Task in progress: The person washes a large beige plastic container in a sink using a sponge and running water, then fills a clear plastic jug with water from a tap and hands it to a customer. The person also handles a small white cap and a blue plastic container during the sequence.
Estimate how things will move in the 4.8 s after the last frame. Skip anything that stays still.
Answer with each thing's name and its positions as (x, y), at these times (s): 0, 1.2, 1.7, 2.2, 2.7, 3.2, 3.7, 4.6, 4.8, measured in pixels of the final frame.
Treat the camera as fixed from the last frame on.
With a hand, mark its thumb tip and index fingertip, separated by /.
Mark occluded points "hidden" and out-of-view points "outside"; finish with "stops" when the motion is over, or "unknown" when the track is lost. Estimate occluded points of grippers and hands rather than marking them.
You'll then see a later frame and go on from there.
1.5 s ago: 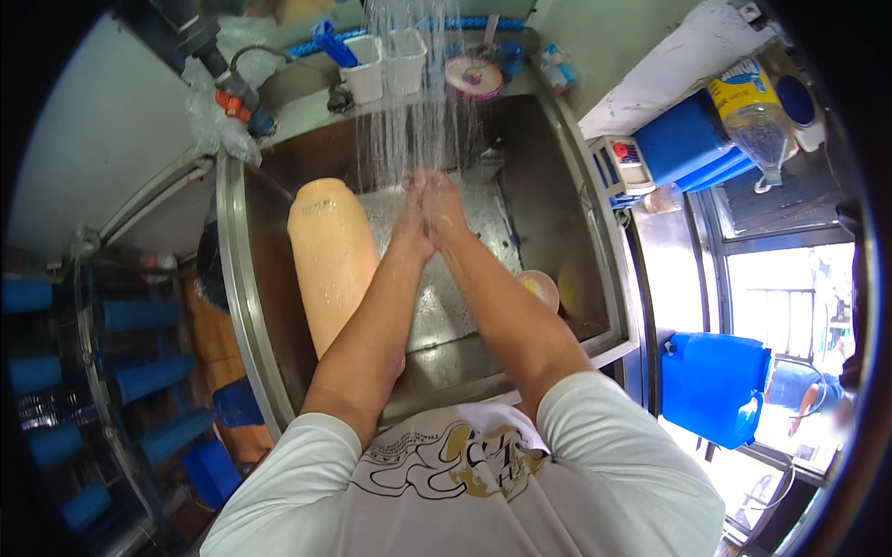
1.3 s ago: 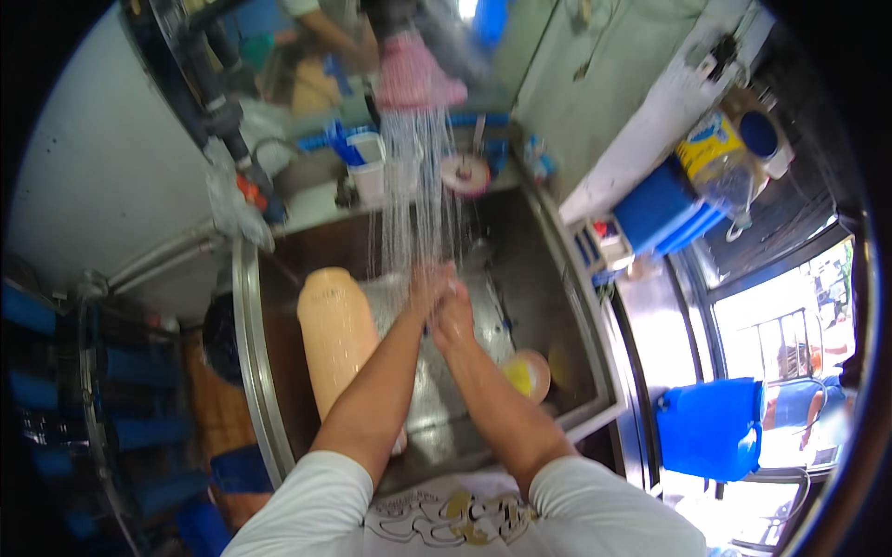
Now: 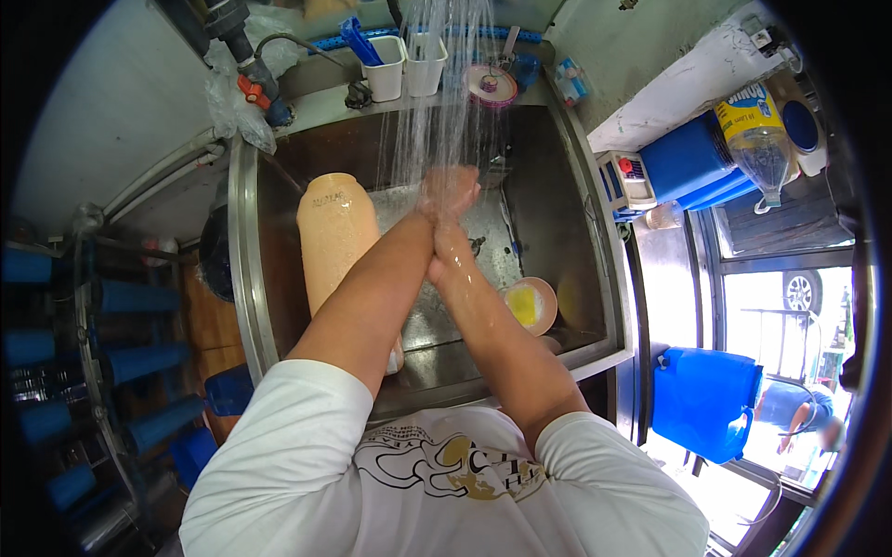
small white cap: hidden (420, 140) (420, 162) (419, 187) (418, 217) (475, 250) (457, 232) (421, 201) (424, 212)
left hand: (479, 188)/(472, 177) (408, 175)/(452, 169) (474, 171)/(471, 177) (477, 187)/(492, 196) (390, 187)/(421, 184) (484, 153)/(470, 143) (429, 197)/(419, 188) (308, 112)/(329, 121) (252, 96)/(285, 101)
right hand: (421, 204)/(422, 199) (427, 127)/(409, 123) (404, 160)/(399, 154) (402, 144)/(393, 135) (423, 206)/(411, 199) (478, 227)/(470, 233) (425, 197)/(408, 196) (423, 196)/(417, 188) (426, 205)/(418, 196)

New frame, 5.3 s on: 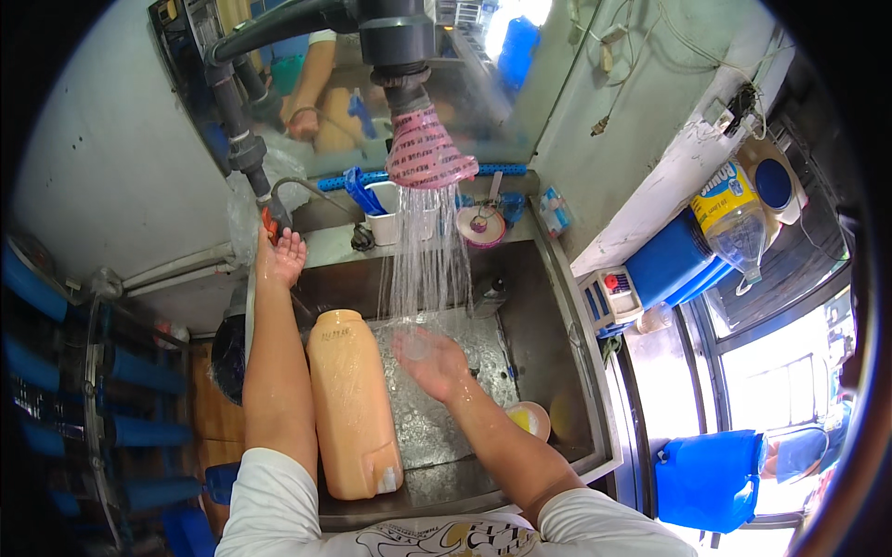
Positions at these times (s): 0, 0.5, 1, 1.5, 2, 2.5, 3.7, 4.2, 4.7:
small white cap: (414, 347) (420, 347) (426, 347) (462, 402) hidden hidden hidden hidden hidden
left hand: (260, 225)/(282, 235) (256, 224)/(281, 235) (260, 217)/(276, 221) (272, 216)/(277, 223) (358, 232)/(354, 231) (450, 177)/(447, 182) (500, 170)/(478, 157) (489, 169)/(485, 167) (458, 174)/(437, 176)
right hand: (426, 334)/(412, 327) (384, 340)/(389, 330) (434, 330)/(417, 330) (461, 407)/(467, 403) (470, 370)/(475, 375) (450, 373)/(457, 371) (456, 360)/(467, 362) (475, 350)/(469, 362) (447, 374)/(452, 375)

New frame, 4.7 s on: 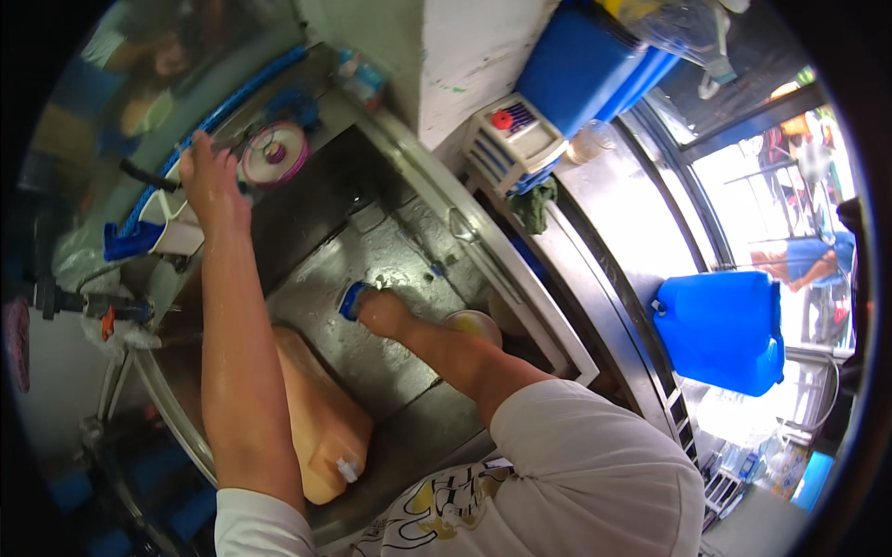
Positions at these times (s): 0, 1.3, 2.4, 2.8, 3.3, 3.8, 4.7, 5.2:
small white cap: hidden (528, 466) (659, 407) (700, 394) (660, 435) (639, 484) (659, 475) (657, 478)
left hand: (197, 133)/(196, 143) (531, 471)/(558, 450) (656, 418)/(658, 402) (694, 404)/(704, 385) (659, 444)/(659, 430) (640, 491)/(637, 481) (661, 481)/(657, 470) (659, 483)/(655, 472)
right hand: (362, 315)/(369, 311) (554, 498)/(560, 490) (601, 542)/(594, 547) (680, 498)/(674, 499) (717, 407)/(716, 401) (736, 347)/(740, 341) stops

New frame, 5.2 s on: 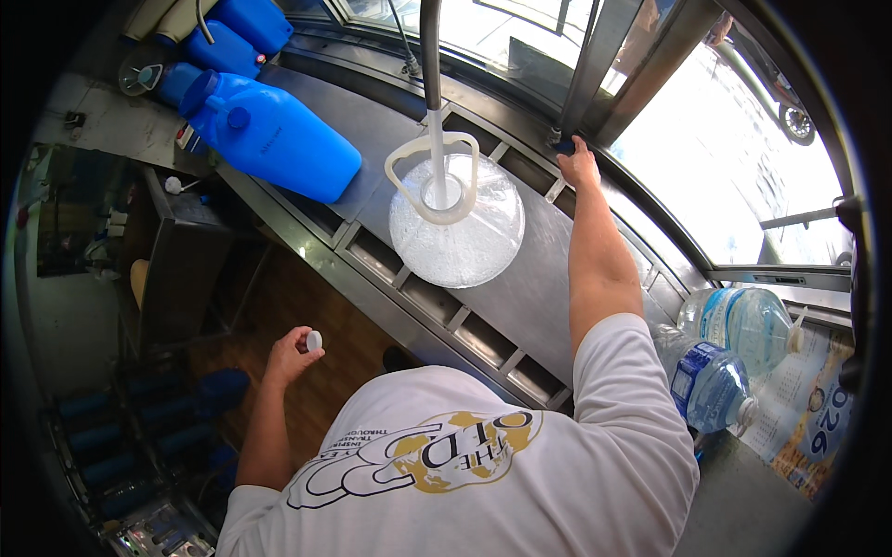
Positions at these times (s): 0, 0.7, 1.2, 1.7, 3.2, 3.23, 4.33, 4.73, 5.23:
small white cap: (314, 341) (310, 341) (319, 336) (319, 329) (358, 262) (363, 259) (398, 249) stops
left hand: (322, 352)/(311, 332) (320, 351)/(308, 333) (326, 350)/(315, 330) (326, 341)/(317, 323) (364, 286)/(356, 246) (370, 283)/(362, 241) (406, 274)/(398, 231) (409, 276)/(400, 236) (412, 278)/(401, 240)

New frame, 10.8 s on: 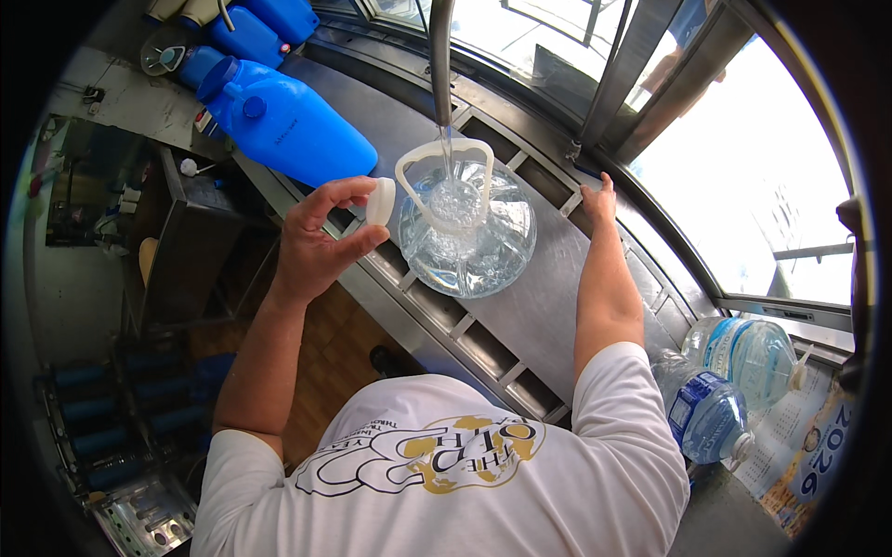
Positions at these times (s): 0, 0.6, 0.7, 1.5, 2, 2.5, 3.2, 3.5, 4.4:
small white cap: (381, 202) (375, 201) (383, 197) (454, 198) (502, 183) (542, 199) (549, 203) (557, 217) (485, 197)
clear plastic jug with white handle: (467, 230) (467, 230) (467, 230) (467, 230) (467, 230) (451, 233) (482, 238) (485, 235) (485, 228)
left hand: (386, 236)/(373, 189) (384, 232)/(372, 187) (389, 229)/(377, 183) (446, 231)/(450, 186) (472, 236)/(464, 179) (421, 224)/(426, 189) (436, 248)/(452, 200) (438, 272)/(459, 197) (454, 290)/(465, 251)
right hand: (581, 185)/(604, 172) (582, 171)/(601, 169) (583, 170)/(602, 168) (588, 196)/(604, 190) (567, 175)/(575, 156) (472, 221)/(492, 183) (476, 230)/(492, 192) (479, 243)/(499, 195) (649, 247)/(675, 225)

